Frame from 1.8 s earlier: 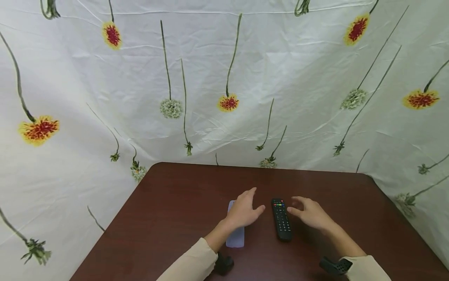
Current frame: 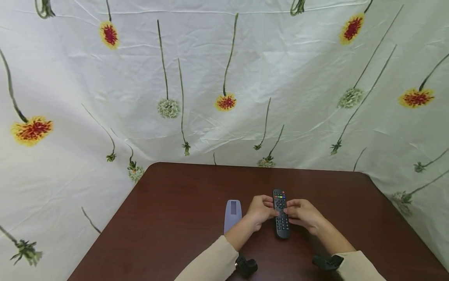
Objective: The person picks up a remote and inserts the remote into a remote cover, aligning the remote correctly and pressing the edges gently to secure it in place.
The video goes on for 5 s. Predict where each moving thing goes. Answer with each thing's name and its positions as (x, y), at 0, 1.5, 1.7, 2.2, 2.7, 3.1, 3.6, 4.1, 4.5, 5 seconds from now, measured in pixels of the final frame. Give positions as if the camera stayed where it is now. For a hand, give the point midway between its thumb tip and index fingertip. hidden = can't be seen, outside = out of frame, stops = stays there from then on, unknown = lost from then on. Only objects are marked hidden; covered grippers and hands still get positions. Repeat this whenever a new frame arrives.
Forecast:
black remote control: (281, 213) (259, 195) (256, 192) (258, 187) (255, 182) stops
left hand: (268, 207) (247, 190) (245, 188) (246, 188) (240, 184) (242, 184) (241, 184) (238, 177) (239, 183) (242, 184)
right hand: (274, 208) (254, 193) (252, 191) (251, 188) (250, 182) (254, 182) stops

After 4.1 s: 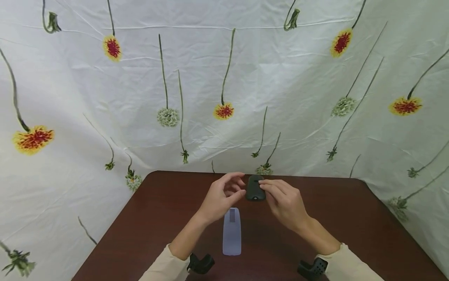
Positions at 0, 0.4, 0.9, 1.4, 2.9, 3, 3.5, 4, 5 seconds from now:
left hand: (237, 183) (237, 189) (241, 190) (240, 191) (240, 191) (240, 191) (241, 192) (241, 191) (232, 191)
right hand: (253, 188) (252, 187) (252, 188) (252, 190) (249, 186) (248, 188) (247, 192) (246, 192) (239, 193)

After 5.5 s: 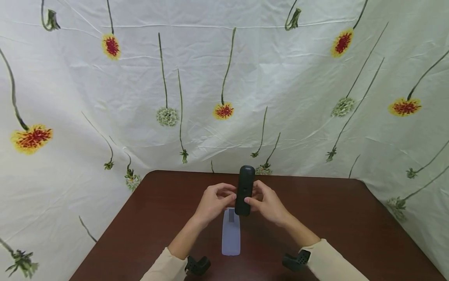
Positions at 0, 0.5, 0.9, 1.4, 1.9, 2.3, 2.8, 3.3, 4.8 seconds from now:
black remote control: (245, 190) (244, 191) (243, 191) (241, 193) (241, 195) (240, 196) (239, 198) (240, 199) (240, 202)
left hand: (227, 193) (222, 196) (217, 202) (217, 210) (218, 214) stops
right hand: (236, 194) (235, 195) (234, 195) (233, 196) (232, 198) (231, 200) (230, 200) stops

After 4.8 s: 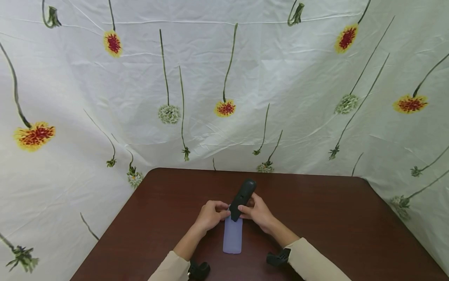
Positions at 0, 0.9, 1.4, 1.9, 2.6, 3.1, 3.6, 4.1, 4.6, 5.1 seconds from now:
black remote control: (242, 200) (247, 185) (254, 176) (260, 175) (261, 176) (265, 177) (268, 176) (271, 176) stops
translucent lavender remote cover: (233, 229) (236, 216) (242, 211) (243, 206) (248, 212) (248, 211) (250, 214) (251, 217) (261, 213) (255, 215)
left hand: (221, 210) (222, 193) (230, 188) (236, 188) (237, 191) (239, 192) (241, 190) stops
right hand: (230, 200) (235, 186) (240, 179) (246, 178) (249, 183) (249, 198) (250, 202) (250, 202) (259, 194) (258, 192)

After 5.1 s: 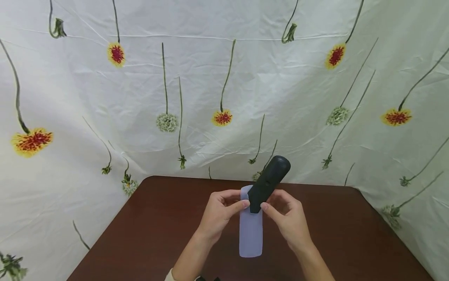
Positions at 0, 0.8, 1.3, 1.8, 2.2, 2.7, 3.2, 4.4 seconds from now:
black remote control: (268, 183) (269, 189) (267, 192) (261, 183) (263, 184) (261, 182) (263, 184) (259, 194)
translucent lavender remote cover: (251, 222) (247, 222) (246, 224) (244, 218) (244, 222) (252, 221) (253, 224) (244, 228)
right hand: (254, 198) (253, 199) (252, 201) (246, 207) (245, 212) (251, 204) (250, 197) (244, 207)

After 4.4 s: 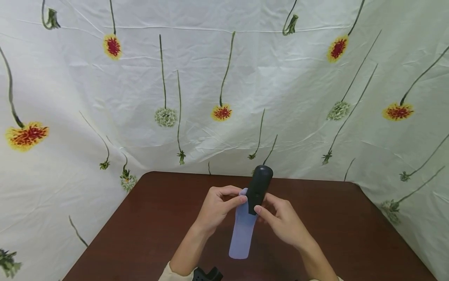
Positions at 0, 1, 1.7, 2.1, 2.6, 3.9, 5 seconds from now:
black remote control: (259, 190) (259, 187) (258, 185) (258, 185) (259, 187) (260, 200) (259, 206)
translucent lavender remote cover: (243, 224) (247, 221) (249, 219) (251, 218) (249, 218) (246, 204) (254, 192)
left hand: (238, 196) (239, 194) (240, 195) (240, 196) (241, 195) (241, 199) (233, 188)
right hand: (243, 202) (247, 201) (250, 194) (250, 194) (249, 196) (246, 201) (250, 198)

